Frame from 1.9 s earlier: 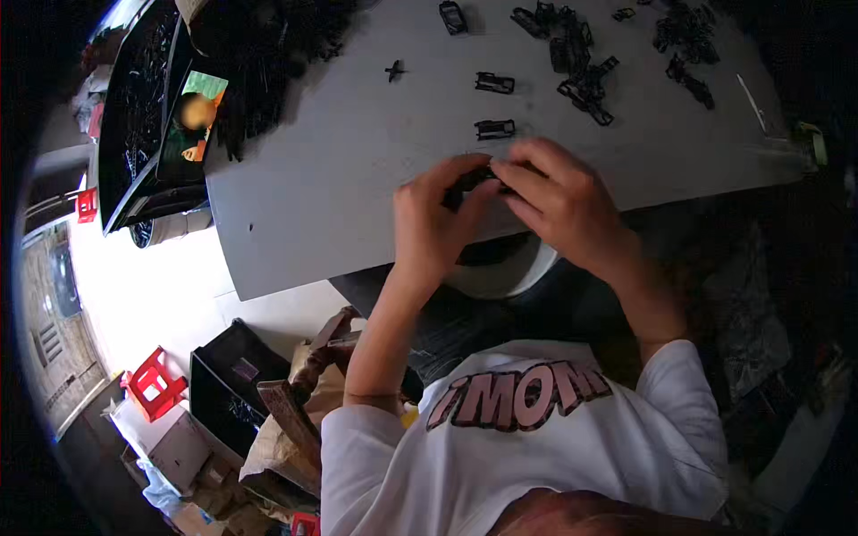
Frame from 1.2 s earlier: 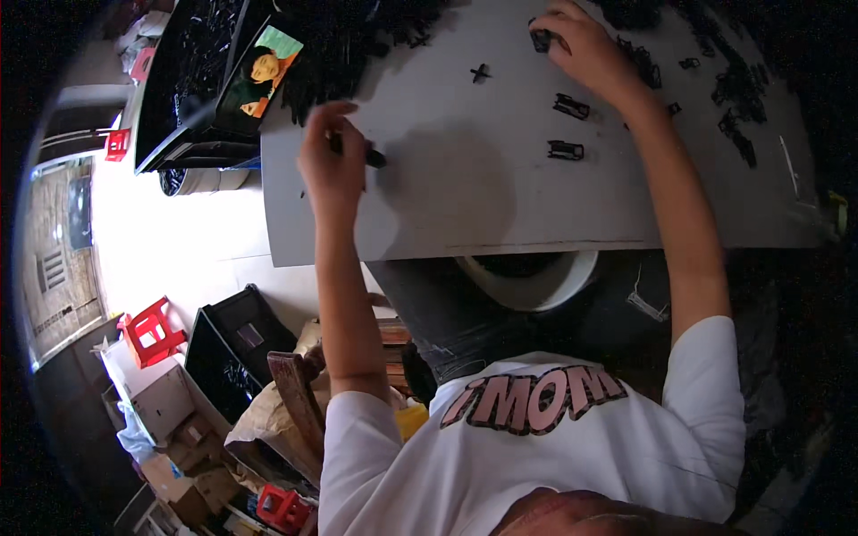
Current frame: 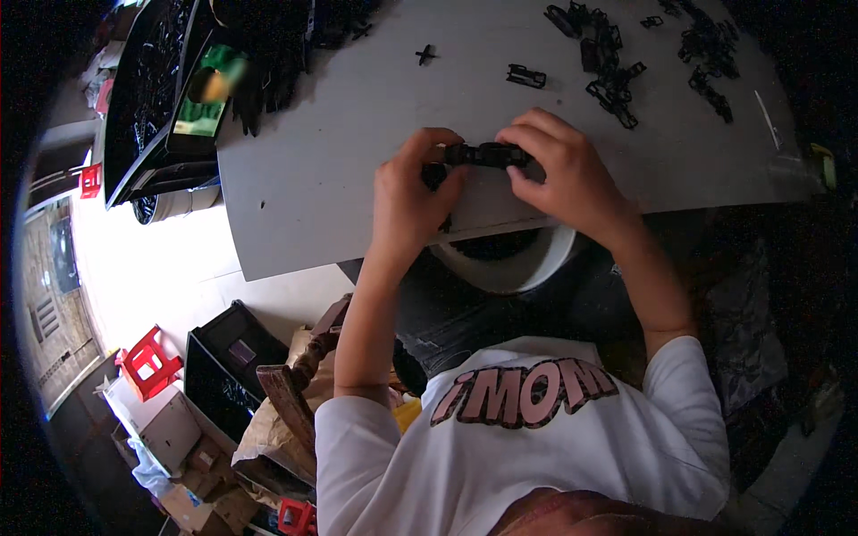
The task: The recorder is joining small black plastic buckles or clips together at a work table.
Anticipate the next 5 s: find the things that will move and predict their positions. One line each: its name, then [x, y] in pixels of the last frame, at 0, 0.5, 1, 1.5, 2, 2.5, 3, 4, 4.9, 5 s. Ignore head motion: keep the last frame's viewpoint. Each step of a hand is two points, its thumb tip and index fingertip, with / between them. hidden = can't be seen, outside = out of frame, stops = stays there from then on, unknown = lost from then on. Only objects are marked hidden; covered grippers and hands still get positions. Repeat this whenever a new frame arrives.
black slotted buckle frame: [504, 154] [519, 179] [524, 217] hidden hidden hidden hidden hidden hidden hidden
black slotted buckle frame: [497, 157] [516, 180] [523, 218] hidden hidden hidden hidden hidden hidden hidden
black slotted buckle frame: [526, 76] [526, 76] [526, 76] [526, 76] [526, 76] [526, 76] [515, 94] [543, 186] hidden hidden
black slotted buckle frame: hidden hidden hidden hidden hidden [554, 72] [528, 98] [539, 188] hidden hidden
long black plastic clip: [460, 154] [484, 175] [500, 218] hidden hidden hidden hidden hidden hidden hidden
long black plastic clip: hidden hidden hidden hidden hidden hidden [462, 140] [509, 180] hidden hidden
left hand: [460, 169]/[450, 140] [496, 185]/[492, 154] [502, 220]/[509, 193] [326, 81]/[283, 59] [360, 104]/[333, 76] [389, 120]/[383, 98] [460, 144]/[449, 123] [508, 181]/[512, 158] [459, 187]/[457, 175] [471, 186]/[469, 171]
right hand: [514, 166]/[503, 138] [519, 204]/[524, 173] [542, 219]/[539, 202] [553, 29]/[561, 9] [564, 46]/[576, 31] [560, 75]/[557, 45] [530, 97]/[526, 74] [530, 213]/[542, 196] outside outside

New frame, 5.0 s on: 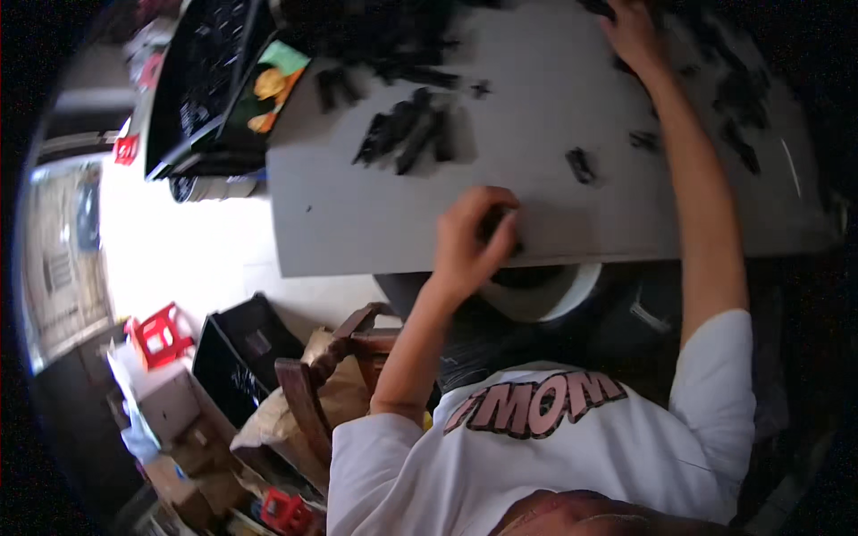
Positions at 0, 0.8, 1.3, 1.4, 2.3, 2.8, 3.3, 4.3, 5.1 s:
black slotted buckle frame: [581, 165] [581, 165] [581, 165] [581, 165] [574, 166] [585, 168] [576, 189] [545, 208] hidden
black slotted buckle frame: hidden [597, 118] [595, 119] [601, 118] [578, 161] [592, 160] [580, 178] [551, 201] hidden
long black plastic clip: hidden hidden hidden hidden [487, 208] [482, 193] [505, 198] [520, 201] hidden
left hand: [503, 218]/[502, 204] [471, 219]/[478, 206] [440, 133]/[417, 121] [440, 134]/[419, 118] [494, 205]/[504, 173] [482, 171]/[481, 137] [496, 183]/[500, 176] [537, 199]/[536, 176] [506, 236]/[508, 219]
right hand: [598, 11]/[609, 1] [618, 129]/[616, 103] [607, 115]/[613, 95] [596, 116]/[607, 96] [574, 164]/[585, 150] [585, 163]/[594, 144] [571, 191]/[574, 161] [562, 217]/[552, 185] [646, 188]/[657, 176]

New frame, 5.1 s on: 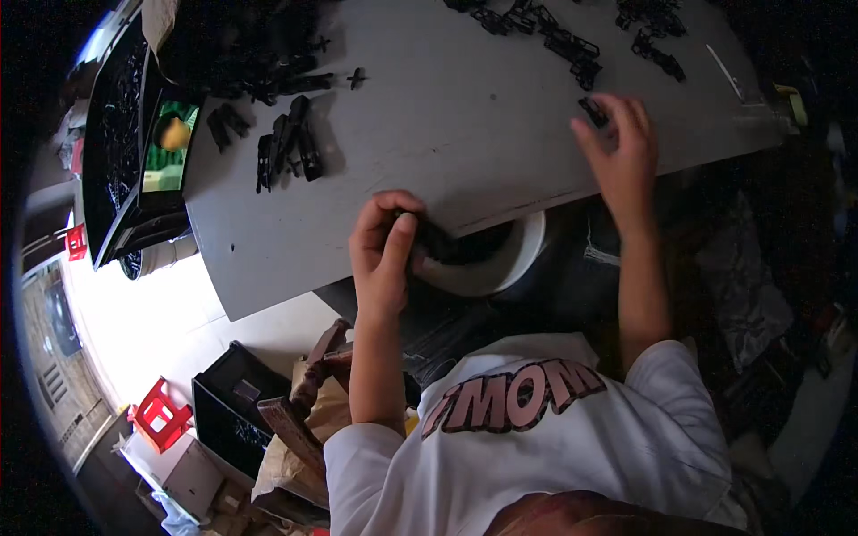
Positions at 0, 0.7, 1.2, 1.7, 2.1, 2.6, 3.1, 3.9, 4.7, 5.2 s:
black slotted buckle frame: [593, 113] [541, 123] [466, 130] [466, 130] [466, 130] [470, 134] [445, 176] [452, 176] [459, 195] [440, 204]
black slotted buckle frame: hidden hidden hidden [477, 34] [517, 100] [476, 130] [452, 172] [458, 172] [465, 193] [444, 203]
long black plastic clip: hidden hidden hidden [331, 152] [412, 174] [417, 181] [410, 183] [418, 183] [421, 201] [413, 208]
left hand: [422, 218]/[421, 200] [377, 225]/[385, 213] [332, 170]/[311, 157] [334, 169]/[321, 159] [397, 187]/[391, 176] [411, 185]/[402, 174] [415, 179]/[409, 169] [423, 181]/[420, 166] [431, 208]/[421, 186] [408, 210]/[417, 188]
right hand: [569, 130]/[578, 115] [531, 125]/[529, 105] outside [466, 43]/[481, 26] [508, 105]/[518, 85] [472, 136]/[481, 118] [456, 182]/[441, 157] [465, 184]/[449, 156] [454, 211]/[466, 195] [441, 223]/[459, 200]

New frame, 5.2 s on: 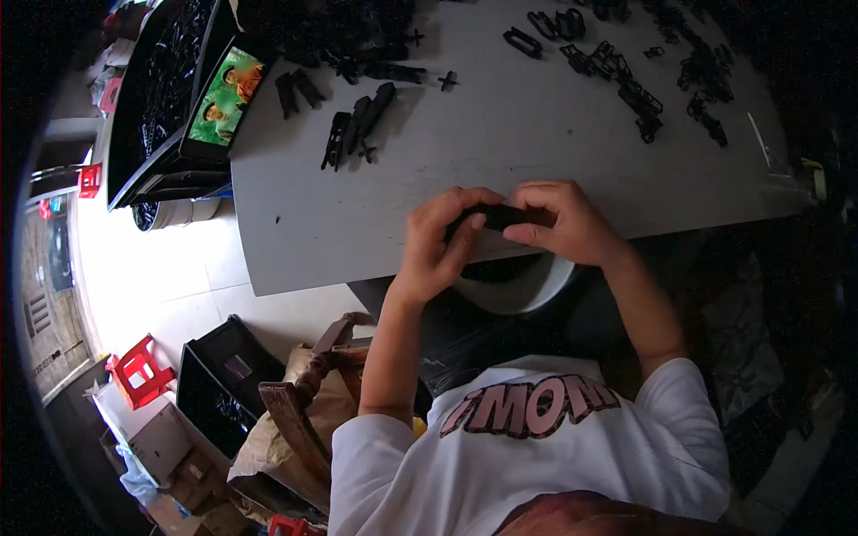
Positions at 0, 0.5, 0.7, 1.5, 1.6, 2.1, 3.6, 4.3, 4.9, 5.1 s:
black slotted buckle frame: [509, 217] [494, 209] [488, 219] hidden hidden hidden hidden hidden hidden hidden
black slotted buckle frame: [511, 217] [495, 209] [489, 219] hidden hidden hidden hidden hidden hidden hidden
black slotted buckle frame: [523, 42] [523, 42] [523, 42] [523, 42] [523, 42] [523, 42] [523, 42] [523, 42] [543, 87] [548, 115]
long black plastic clip: hidden hidden hidden hidden hidden hidden [418, 165] [462, 189] [487, 204] [487, 202]
left hand: [476, 216]/[488, 197] [463, 208]/[480, 193] [461, 206]/[473, 200] [527, 149]/[523, 132] [526, 155]/[522, 137] [489, 163]/[496, 144] [410, 175]/[410, 149] [433, 189]/[451, 170] [474, 218]/[478, 192] [479, 218]/[485, 191]
right hand: [504, 235]/[522, 217] [490, 235]/[502, 225] [502, 201]/[509, 186] [544, 165]/[549, 164] [544, 173]/[551, 173] [570, 170]/[559, 149] [549, 121]/[539, 107] [563, 48]/[550, 32] [549, 96]/[535, 70] [552, 126]/[542, 100]

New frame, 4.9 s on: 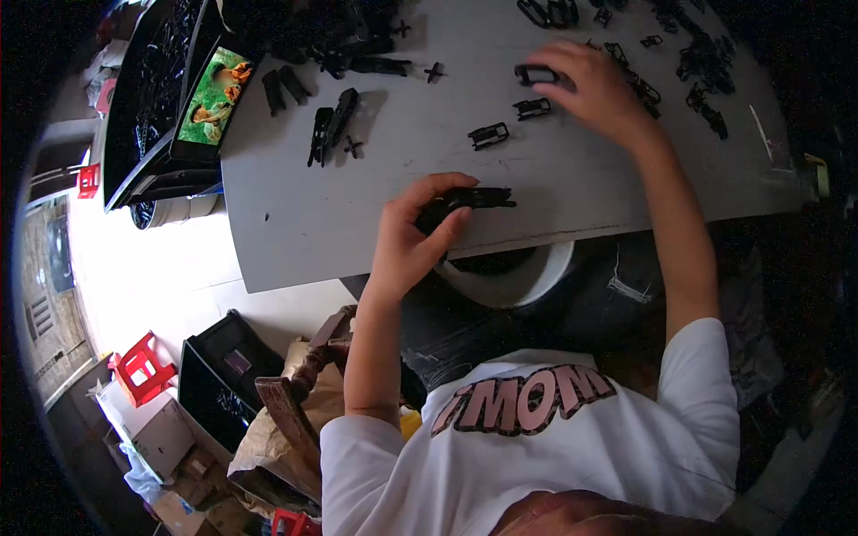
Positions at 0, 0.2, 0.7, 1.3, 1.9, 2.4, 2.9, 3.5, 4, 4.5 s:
black slotted buckle frame: [532, 109] [532, 109] [522, 163] [518, 191] hidden hidden hidden hidden hidden hidden
black slotted buckle frame: [536, 75] [541, 104] [521, 159] [510, 195] hidden hidden hidden hidden hidden hidden
black slotted buckle frame: hidden hidden hidden hidden hidden hidden [518, 96] [518, 96] [521, 109] [488, 180]
black slotted buckle frame: hidden hidden hidden hidden hidden hidden hidden [547, 84] [529, 111] [490, 180]
long black plastic clip: hidden hidden hidden hidden hidden [376, 113] [394, 165] [460, 192] [471, 186] [469, 185]
left hand: [465, 211]/[469, 184] [470, 211]/[476, 183] [473, 206]/[475, 170] [490, 205]/[488, 169] [528, 256]/[550, 224] [359, 129]/[357, 114] [399, 171]/[381, 131] [447, 196]/[450, 176] [469, 201]/[461, 172] [484, 194]/[475, 160]
right hand: [545, 84]/[530, 58] [548, 116]/[537, 89] [531, 165]/[521, 139] [524, 203]/[510, 177] [562, 271]/[566, 249] [594, 53]/[585, 37] [555, 41]/[563, 34] [539, 85]/[551, 72] [524, 117]/[526, 94] [505, 198]/[496, 169]

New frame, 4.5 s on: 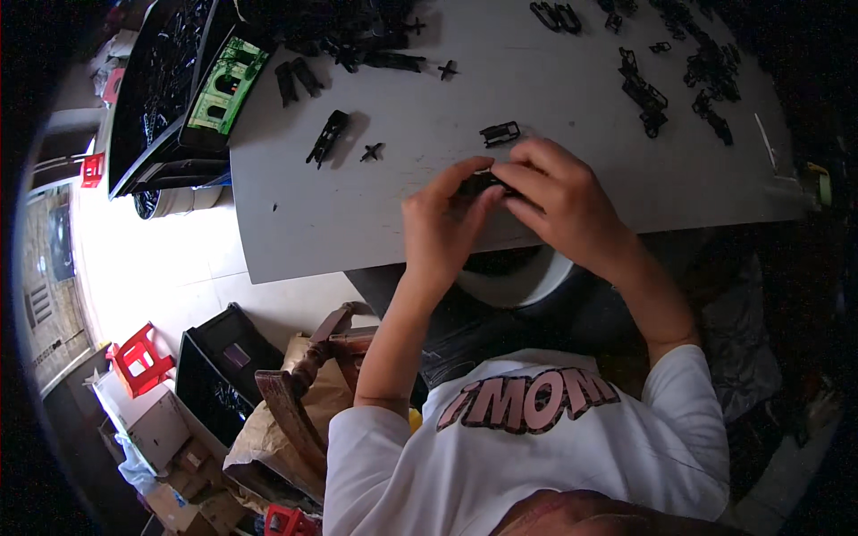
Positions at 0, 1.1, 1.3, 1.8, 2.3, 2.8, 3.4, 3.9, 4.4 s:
black slotted buckle frame: [500, 134] [500, 134] [500, 134] [499, 135] [472, 174] [470, 182] hidden hidden hidden
black slotted buckle frame: hidden [539, 89] [544, 94] [508, 134] [474, 173] [470, 183] hidden hidden hidden
black slotted buckle frame: hidden [565, 17] [565, 17] [565, 17] [565, 17] [565, 17] [565, 17] [562, 12] [555, 82]
black slotted buckle frame: hidden hidden hidden hidden hidden hidden [560, 59] [554, 93] [546, 91]
long black plastic clip: [327, 138] [404, 148] [455, 173] [457, 175] [452, 176] [452, 176] hidden hidden hidden
long black plastic clip: hidden [393, 61] [393, 61] [393, 61] [393, 61] [393, 61] [389, 77] [420, 100] [443, 154]
left hand: [490, 193]/[482, 160] [393, 157]/[380, 135] [443, 189]/[430, 166] [446, 191]/[433, 166] [464, 187]/[457, 157] [436, 158]/[436, 152] [364, 93]/[371, 66] [414, 122]/[411, 101] [422, 133]/[429, 133]
right hand: [510, 197]/[503, 168] [540, 83]/[543, 72] [546, 91]/[555, 73] [510, 145]/[500, 123] [489, 188]/[477, 163] [513, 154]/[517, 143] [565, 67]/[573, 62] [551, 20]/outside [553, 93]/[555, 69]

